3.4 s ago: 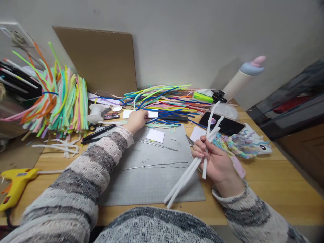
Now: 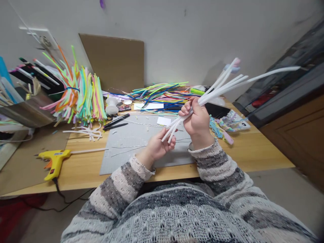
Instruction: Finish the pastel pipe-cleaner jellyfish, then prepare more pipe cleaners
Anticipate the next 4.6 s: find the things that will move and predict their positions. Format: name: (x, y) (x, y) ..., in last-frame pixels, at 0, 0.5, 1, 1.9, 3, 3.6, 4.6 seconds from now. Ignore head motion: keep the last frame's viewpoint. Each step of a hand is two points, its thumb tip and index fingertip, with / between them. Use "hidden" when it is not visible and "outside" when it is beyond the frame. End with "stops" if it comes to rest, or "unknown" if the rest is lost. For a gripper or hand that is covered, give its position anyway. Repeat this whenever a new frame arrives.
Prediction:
bunch of white pipe cleaners: (196, 105) (187, 108) (187, 112) (172, 113) (183, 116) (187, 117) (183, 121)
left hand: (167, 127)/(176, 131) (175, 131)/(175, 138) (173, 133)/(175, 139) (171, 129)/(170, 137) (174, 134)/(173, 138) (174, 136)/(174, 139) (149, 127)/(159, 127)
right hand: (195, 94)/(193, 101) (178, 107)/(179, 110) (178, 109)/(178, 112) (170, 121)/(162, 122) (172, 121)/(170, 126) (172, 122)/(164, 129) (162, 129)/(158, 132)

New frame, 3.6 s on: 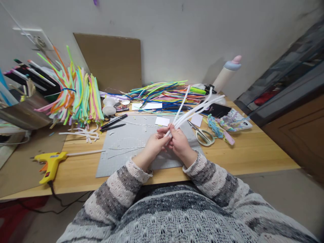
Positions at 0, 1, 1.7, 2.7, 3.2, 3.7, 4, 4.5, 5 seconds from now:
bunch of white pipe cleaners: (184, 117) (181, 122) (146, 138) (158, 106) (152, 115) (164, 117) stops
green, yellow and orange pipe-cleaner bundle: (94, 99) (94, 99) (94, 99) (95, 88) (86, 92) (111, 101) (136, 110) (142, 115) (139, 119)
left hand: (172, 137)/(172, 141) (146, 128)/(157, 127) (143, 117)/(144, 125) (105, 99)/(93, 100) (87, 90)/(80, 86) unknown
right hand: (169, 122)/(161, 130) (159, 130)/(155, 134) (160, 162)/(161, 166) (172, 118)/(171, 121) (161, 120)/(161, 115) (162, 119)/(162, 116) (151, 135)/(153, 125) (156, 140)/(158, 139) (156, 140)/(158, 142)

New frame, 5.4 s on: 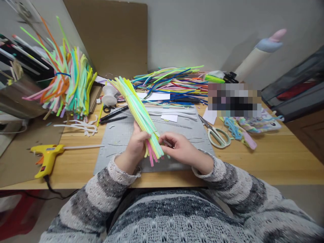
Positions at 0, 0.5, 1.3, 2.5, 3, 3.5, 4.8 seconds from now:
green, yellow and orange pipe-cleaner bundle: (141, 116) (134, 111) (136, 112) (137, 113) (128, 110) (130, 112) (85, 105)
left hand: (150, 136)/(145, 121) (152, 136)/(140, 117) (159, 134)/(140, 118) unknown
right hand: (158, 150)/(159, 149) (160, 140)/(162, 147) (157, 148)/(162, 149) (161, 136)/(163, 142) (161, 135)/(164, 135) (161, 134)/(163, 135) (171, 144)/(167, 140)

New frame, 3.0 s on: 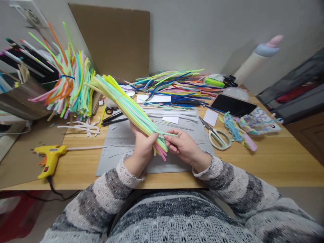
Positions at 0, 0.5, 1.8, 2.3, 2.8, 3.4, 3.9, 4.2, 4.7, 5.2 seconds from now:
green, yellow and orange pipe-cleaner bundle: (132, 112) (134, 113) (92, 107) (81, 110) (119, 112) (118, 107) (118, 106) (118, 105) (121, 105) (104, 107)
single white pipe cleaner: hidden hidden (159, 138) (165, 111) hidden hidden hidden hidden hidden hidden
right hand: (163, 136)/(166, 136) (163, 135)/(165, 137) (173, 145)/(169, 142) (193, 111)/(191, 110) (160, 141)/(157, 140) (159, 140)/(161, 139) (160, 139)/(160, 141) (156, 142)/(158, 139) (161, 135)/(163, 141) (162, 136)/(162, 141)

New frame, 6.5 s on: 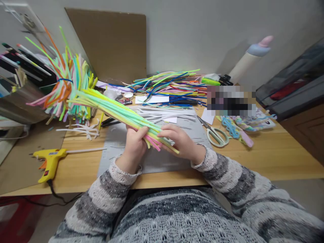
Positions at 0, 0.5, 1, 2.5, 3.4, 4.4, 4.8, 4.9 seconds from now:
green, yellow and orange pipe-cleaner bundle: (122, 113) (120, 110) (124, 111) (131, 111) (126, 109) (73, 114) (130, 104) (141, 100)
single white pipe cleaner: hidden hidden hidden hidden (161, 131) (165, 109) hidden hidden
left hand: (150, 125)/(141, 119) (150, 133)/(141, 121) (151, 134)/(139, 122) (161, 135)/(144, 125) (156, 126)/(140, 123) (110, 110)/(102, 115) (156, 129)/(140, 114) (155, 128)/(146, 113)
right hand: (160, 147)/(156, 139) (163, 139)/(159, 138) (162, 136)/(159, 138) (163, 138)/(164, 139) (157, 139)/(160, 141) (193, 109)/(193, 110) (159, 142)/(154, 120) (153, 146)/(152, 122)

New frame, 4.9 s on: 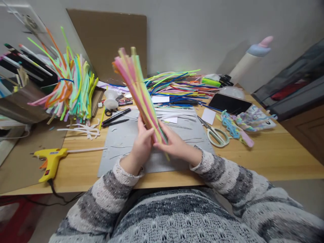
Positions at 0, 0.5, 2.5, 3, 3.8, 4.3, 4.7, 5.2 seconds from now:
green, yellow and orange pipe-cleaner bundle: (142, 100) (151, 112) (96, 94) stops
green, pink and yellow pipe-cleaner bundle: (83, 91) (83, 91) (81, 84) (72, 72) (153, 112) (156, 114) (156, 116) (154, 113)
left hand: (156, 128)/(147, 113) (160, 131)/(158, 125) (95, 89)/(82, 83) (81, 78)/(69, 78) (162, 126)/(157, 120) (152, 134)/(159, 120) (147, 137)/(160, 120) (161, 137)/(159, 119)
right hand: (154, 145)/(152, 122) (162, 135)/(158, 126) (180, 147)/(172, 143) (176, 151)/(169, 151) (163, 133)/(161, 122) (173, 131)/(161, 119) (174, 133)/(160, 119) (164, 139)/(165, 120)

